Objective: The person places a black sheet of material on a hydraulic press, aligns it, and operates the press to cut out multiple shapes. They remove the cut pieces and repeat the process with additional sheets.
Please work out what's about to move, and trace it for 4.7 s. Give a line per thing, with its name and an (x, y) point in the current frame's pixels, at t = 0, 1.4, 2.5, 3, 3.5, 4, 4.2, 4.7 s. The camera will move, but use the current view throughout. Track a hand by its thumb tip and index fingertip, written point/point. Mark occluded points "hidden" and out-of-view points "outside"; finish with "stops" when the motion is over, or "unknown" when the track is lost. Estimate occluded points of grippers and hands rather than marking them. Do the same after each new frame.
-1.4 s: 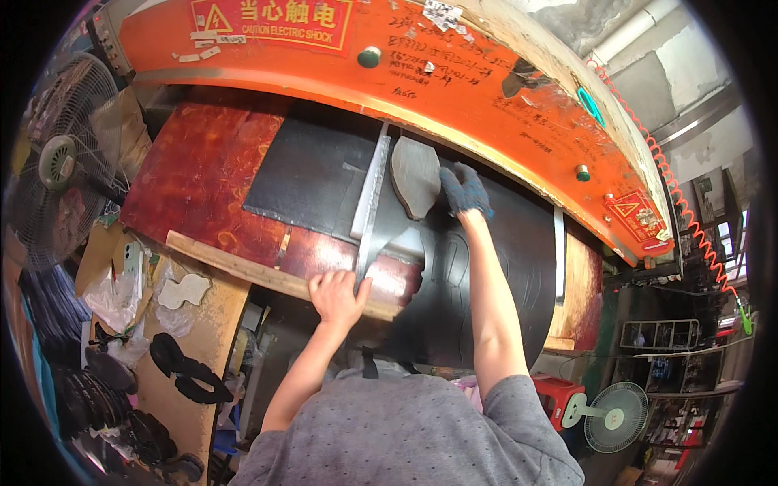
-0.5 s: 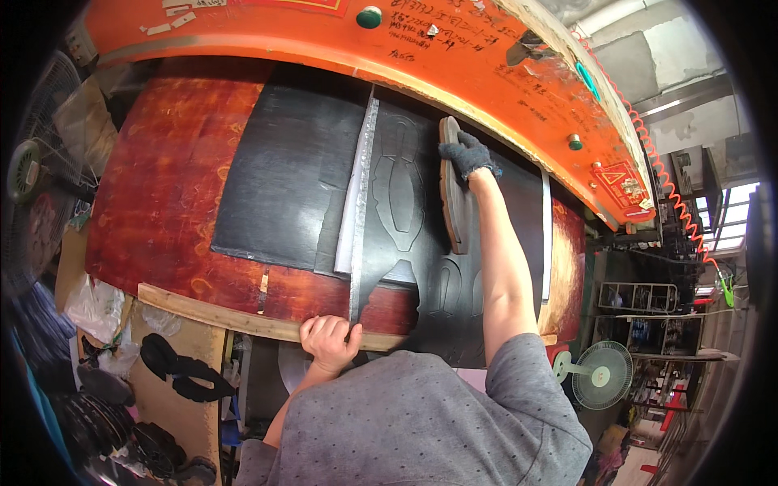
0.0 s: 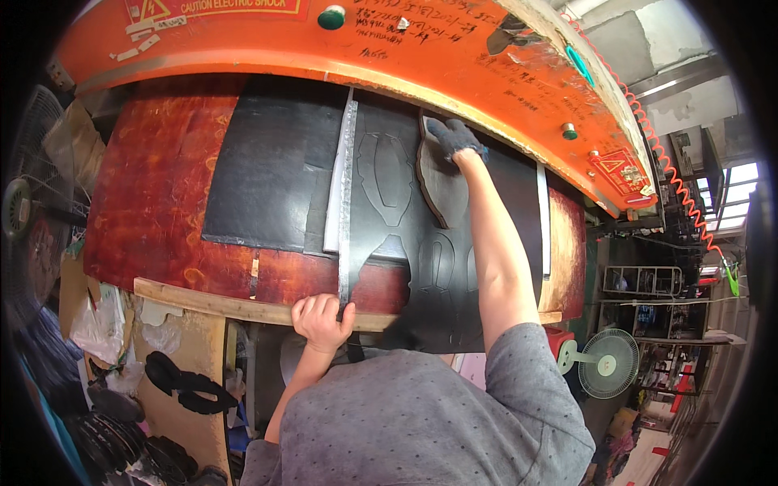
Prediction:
sole-shaped cutting die: (440, 173) hidden (452, 147) (444, 170) (486, 191) (512, 194) stops
large black sheet: (438, 231) (456, 197) (453, 219) (450, 230) (452, 234) (460, 227) (456, 225) (467, 209)
red wooden sliding press table: (310, 225) (408, 145) (335, 191) (327, 217) stops
pair of black sole-outline cutouts: (384, 176) (384, 176) (384, 176) (384, 176) (384, 176) (384, 176) (384, 176) (419, 163)
left hand: (352, 301)/(336, 307) (353, 153)/(337, 154) (360, 241)/(344, 240) (358, 298)/(346, 300) (353, 308)/(343, 310) (385, 240)/(380, 238) (379, 194)/(378, 201) (381, 198)/(384, 188)
right hand: (431, 129)/(449, 124) (535, 205)/(541, 204) (533, 264)/(542, 261) (427, 148)/(457, 139) (469, 177)/(482, 149) (495, 182)/(510, 164) (471, 190)/(477, 170) (412, 182)/(411, 174)

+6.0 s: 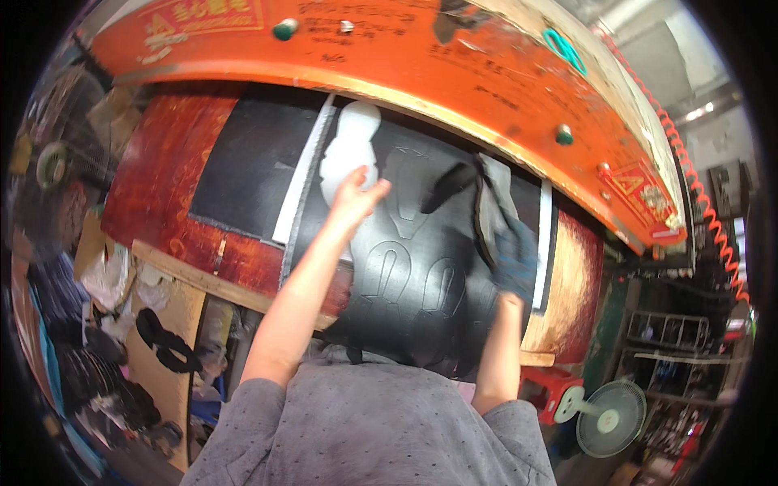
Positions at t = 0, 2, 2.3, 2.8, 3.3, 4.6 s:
pair of black sole-outline cutouts: (477, 207) (379, 238) (329, 245) (342, 237) (354, 234) (308, 197)
black inner offcuts: hidden (381, 245) (331, 262) (341, 256) (367, 247) (570, 349)
left hand: (389, 184)/(367, 171) (367, 218)/(384, 227) (320, 256)/(324, 235) (328, 235)/(328, 217) (332, 256)/(341, 246) (296, 158)/(298, 166)
right hand: (503, 232)/(505, 220) (370, 317)/(369, 285) (374, 253)/(375, 246) (358, 224)/(358, 210) (378, 207)/(375, 200) (584, 360)/(587, 359)

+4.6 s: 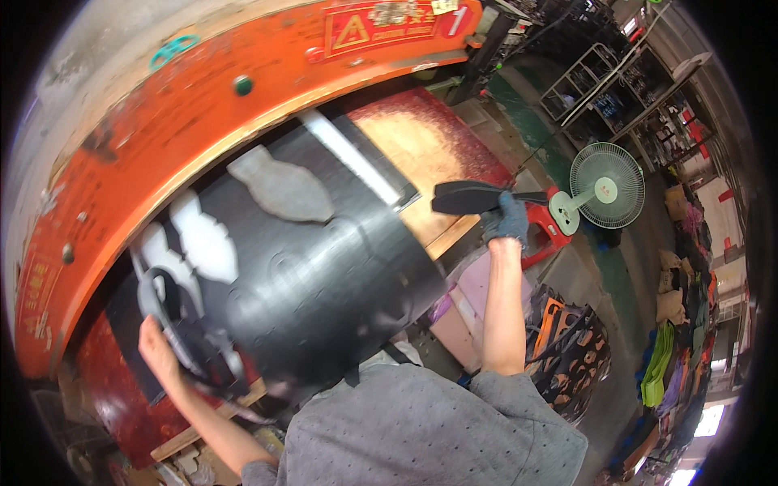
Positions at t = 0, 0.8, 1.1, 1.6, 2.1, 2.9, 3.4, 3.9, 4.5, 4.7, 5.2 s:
pair of black sole-outline cutouts: (182, 328) (177, 349) (131, 375) (179, 404) (175, 387) (168, 397) (156, 402) (168, 406) (172, 409) (165, 407) (162, 411)
left hand: (149, 318)/(158, 318) (126, 315)/(139, 340) (69, 330)/(83, 347) (140, 388)/(154, 400) (139, 375)/(150, 380) (195, 410)/(192, 415) (182, 416)/(174, 421) (190, 422)/(178, 426) (174, 423)/(167, 422) (165, 420)/(158, 419) (269, 324)/(276, 326)
right hand: (503, 192)/(505, 188) (457, 139)/(453, 143) (417, 132)/(413, 134) (187, 377)/(197, 389) (197, 360)/(197, 366) (187, 381)/(190, 385) (154, 379)/(159, 385) (158, 367)/(163, 371) (194, 387)/(194, 386) (243, 391)/(238, 387) (308, 321)/(305, 304)

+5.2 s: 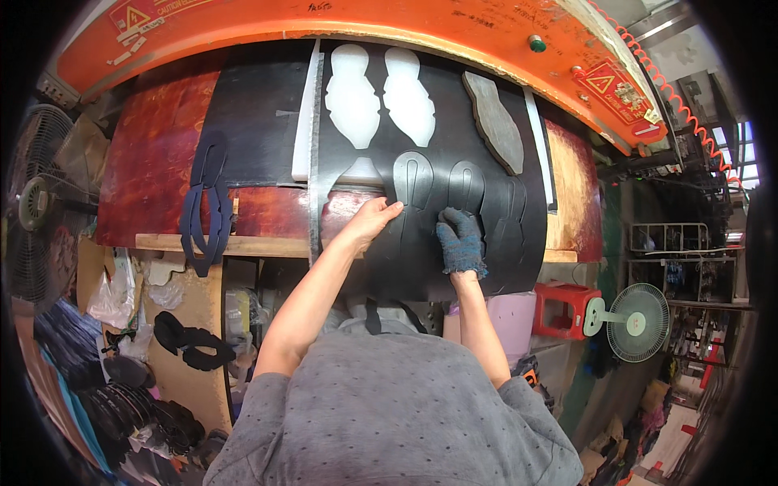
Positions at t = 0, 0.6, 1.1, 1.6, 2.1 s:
single black sole-shaped cutout: (412, 207) (423, 212) (416, 207) (459, 220) (514, 210)
left hand: (400, 205)/(399, 212) (406, 186)/(407, 188) (394, 175)/(408, 190) (394, 186)/(394, 187) (463, 289)/(459, 237)
right hand: (438, 228)/(445, 214) (443, 198)/(444, 188) (400, 233)/(427, 196) (477, 197)/(470, 192) (523, 210)/(516, 195)

